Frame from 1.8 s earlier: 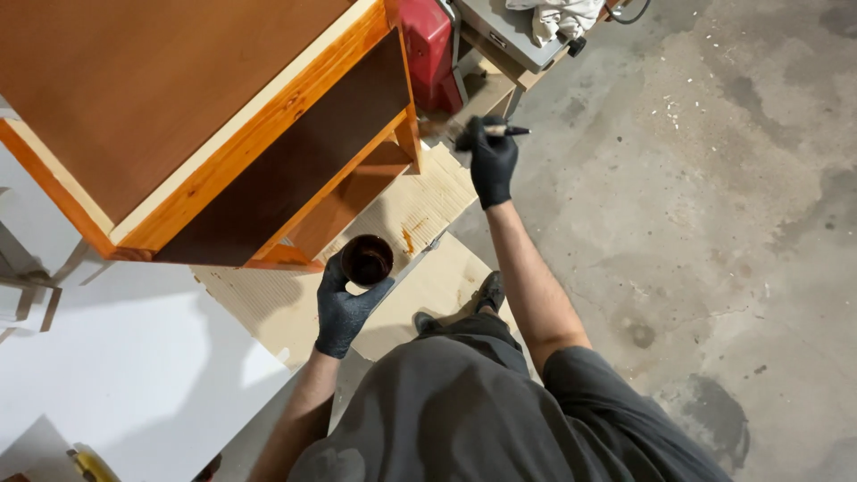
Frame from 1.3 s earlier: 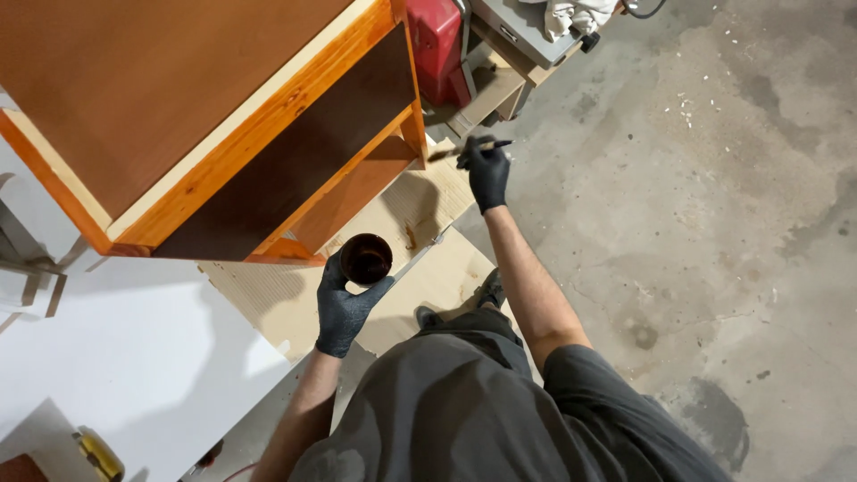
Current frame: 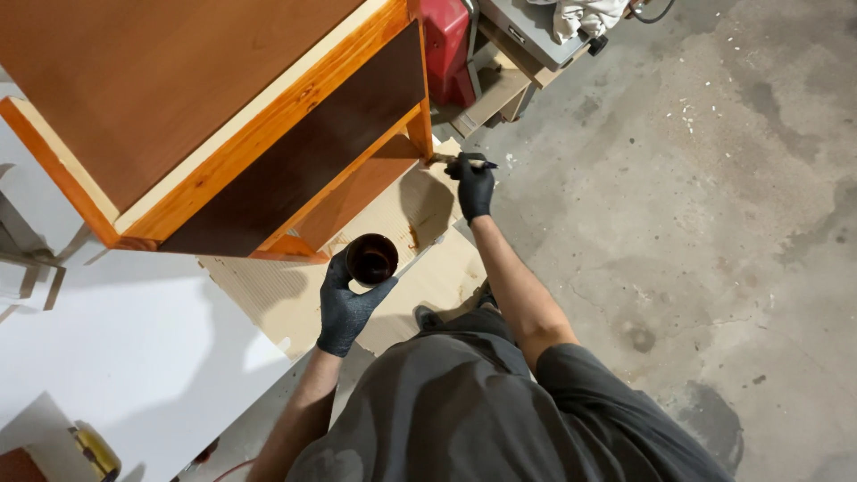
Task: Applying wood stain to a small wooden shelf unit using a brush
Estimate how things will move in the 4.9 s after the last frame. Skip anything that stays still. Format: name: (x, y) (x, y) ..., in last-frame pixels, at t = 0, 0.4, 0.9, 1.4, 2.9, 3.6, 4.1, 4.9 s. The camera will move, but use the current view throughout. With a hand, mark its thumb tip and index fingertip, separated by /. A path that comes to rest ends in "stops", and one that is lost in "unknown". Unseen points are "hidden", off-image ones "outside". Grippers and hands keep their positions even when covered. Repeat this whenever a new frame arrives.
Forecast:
paintbrush with blue-tipped handle: (463, 162) (464, 175) (452, 180) (454, 164) (436, 193) (478, 143) (458, 180) (462, 172)
right hand: (459, 153)/(458, 158) (457, 165)/(457, 167) (448, 175)/(447, 177) (450, 156)/(448, 166) (437, 190)/(438, 187) (477, 138)/(477, 141) (456, 176)/(454, 169) (455, 166)/(450, 163)

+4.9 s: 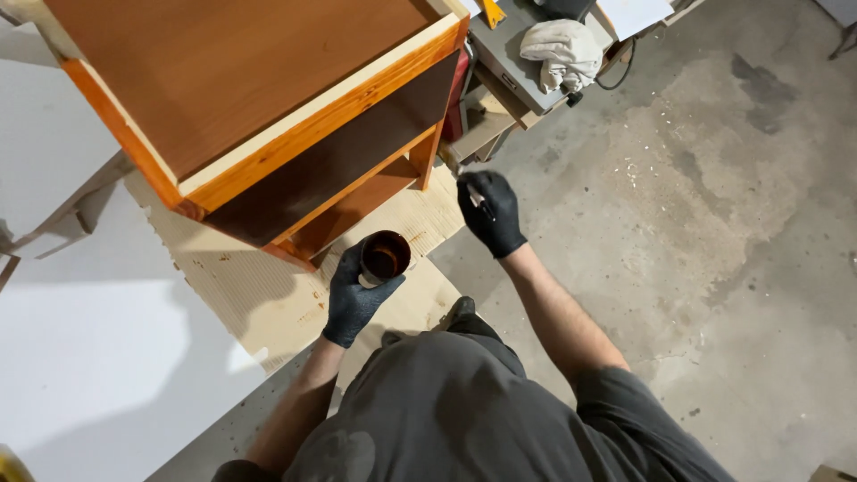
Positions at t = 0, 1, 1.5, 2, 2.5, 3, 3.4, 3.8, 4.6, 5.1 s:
paintbrush with blue-tipped handle: (466, 185) (484, 165) (485, 129) (531, 115) (481, 100) (471, 48) (516, 114) (560, 188) (526, 222) (500, 155)
small can of wood stain: (383, 258) (454, 239) (471, 255) (489, 263) (488, 258) (485, 249) (489, 254) (480, 266) (461, 286) (414, 250)
left hand: (400, 282)/(377, 243) (485, 237)/(449, 236) (502, 255)/(460, 253) (521, 258)/(469, 262) (517, 254)/(475, 259) (513, 244)/(473, 248) (517, 245)/(470, 254) (498, 269)/(452, 269) (475, 299)/(427, 290) (434, 268)/(379, 253)
right hand: (460, 180)/(456, 176) (480, 173)/(478, 163) (478, 137)/(478, 124) (517, 123)/(515, 118) (499, 106)/(504, 80) (491, 54)/(491, 19) (512, 122)/(518, 101) (552, 213)/(554, 187) (518, 240)/(517, 229) (490, 179)/(490, 167)

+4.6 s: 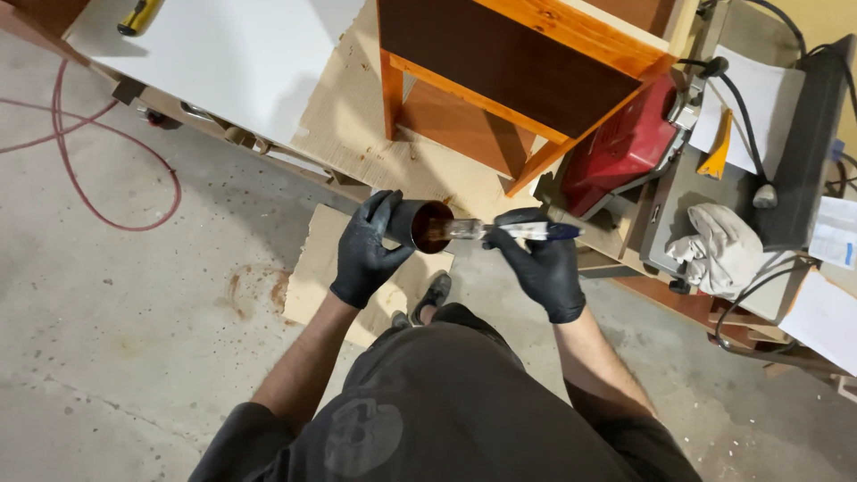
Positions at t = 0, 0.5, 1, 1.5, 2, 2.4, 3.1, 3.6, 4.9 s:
paintbrush with blue-tipped handle: (501, 230) (551, 174) (481, 178) (417, 115) (405, 21) (445, 28) (446, 35) (538, 59) (618, 105)
small can of wood stain: (419, 225) (432, 172) (409, 145) (349, 108) (349, 107) (347, 104) (365, 114) (387, 124) (414, 133)
left hand: (415, 245)/(400, 194) (425, 199)/(414, 143) (399, 163)/(403, 107) (343, 133)/(356, 79) (341, 131)/(354, 80) (338, 127)/(352, 77) (356, 136)/(371, 86) (378, 147)/(396, 98) (407, 157)/(422, 107)
right hand: (481, 234)/(490, 225) (524, 180)/(534, 170) (476, 186)/(469, 182) (415, 104)/(426, 112) (405, 19)/(404, 12) (443, 24)/(444, 13) (452, 31)/(456, 21) (530, 56)/(540, 53) (610, 97)/(619, 91)

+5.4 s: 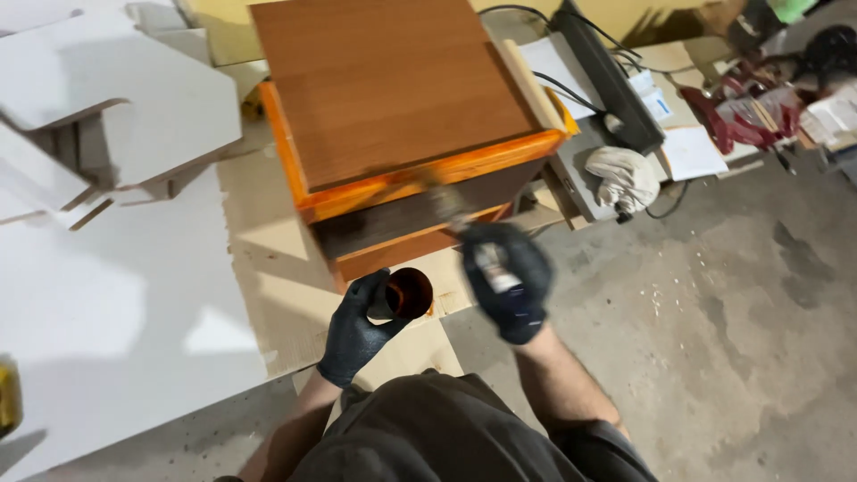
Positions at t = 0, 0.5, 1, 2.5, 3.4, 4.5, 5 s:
paintbrush with blue-tipped handle: (471, 241) (429, 257) (455, 224) (627, 160) (650, 141) (563, 21) (543, 19)
small can of wood stain: (402, 296) (361, 309) (354, 316) (405, 297) (448, 295) (521, 263) (515, 257)
left hand: (412, 313)/(388, 271) (372, 328)/(345, 285) (359, 340)/(336, 289) (416, 317)/(391, 273) (460, 312)/(431, 272) (541, 269)/(501, 246) (537, 265)/(497, 244)
right hand: (464, 238)/(467, 229) (421, 255)/(422, 253) (430, 217)/(440, 218) (615, 158)/(623, 156) (650, 137)/(658, 135) (557, 17)/(561, 14) (540, 10)/(541, 10)

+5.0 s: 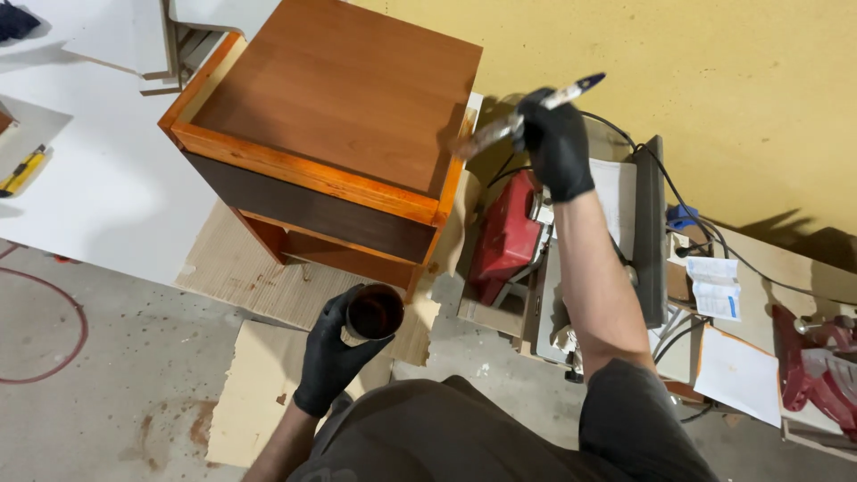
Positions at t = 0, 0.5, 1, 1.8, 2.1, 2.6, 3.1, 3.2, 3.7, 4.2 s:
paintbrush with blue-tipped handle: (528, 115) (548, 84) (537, 90) (547, 90) (542, 125) (561, 130) (567, 340) (596, 331) (622, 278) (602, 276)
small can of wood stain: (372, 315) (365, 316) (361, 313) (362, 313) (362, 314) (361, 321) (454, 324) (507, 305) (613, 266) (612, 264)
left hand: (391, 338)/(362, 289) (384, 337)/(356, 289) (384, 336)/(356, 287) (385, 337)/(356, 287) (385, 338)/(356, 289) (382, 347)/(361, 298) (452, 364)/(446, 314) (496, 341)/(493, 294) (594, 287)/(570, 269) (587, 288)/(569, 263)
right hand: (526, 105)/(528, 106) (545, 79)/(547, 86) (536, 81)/(536, 87) (546, 80)/(548, 88) (548, 111)/(548, 116) (580, 137)/(577, 134) (595, 372)/(583, 353) (618, 368)/(612, 356) (637, 298)/(625, 290) (621, 296)/(601, 286)

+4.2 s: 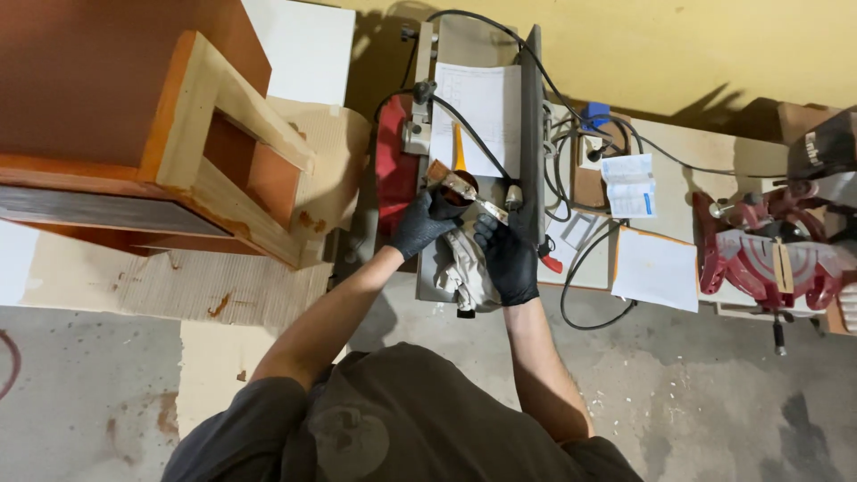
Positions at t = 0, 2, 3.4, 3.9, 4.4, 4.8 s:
paintbrush with blue-tipped handle: (482, 205) (405, 180) stops
small can of wood stain: (451, 195) (417, 185) stops
small wooden shelf unit: (141, 134) (99, 99) (47, 78) (82, 97) stops
left hand: (469, 220)/(451, 195) outside unknown
right hand: (513, 221)/(494, 213) (305, 178)/(286, 170) (163, 234)/(166, 201) (181, 233)/(183, 210) (427, 262)/(417, 258) (516, 175)/(501, 182)

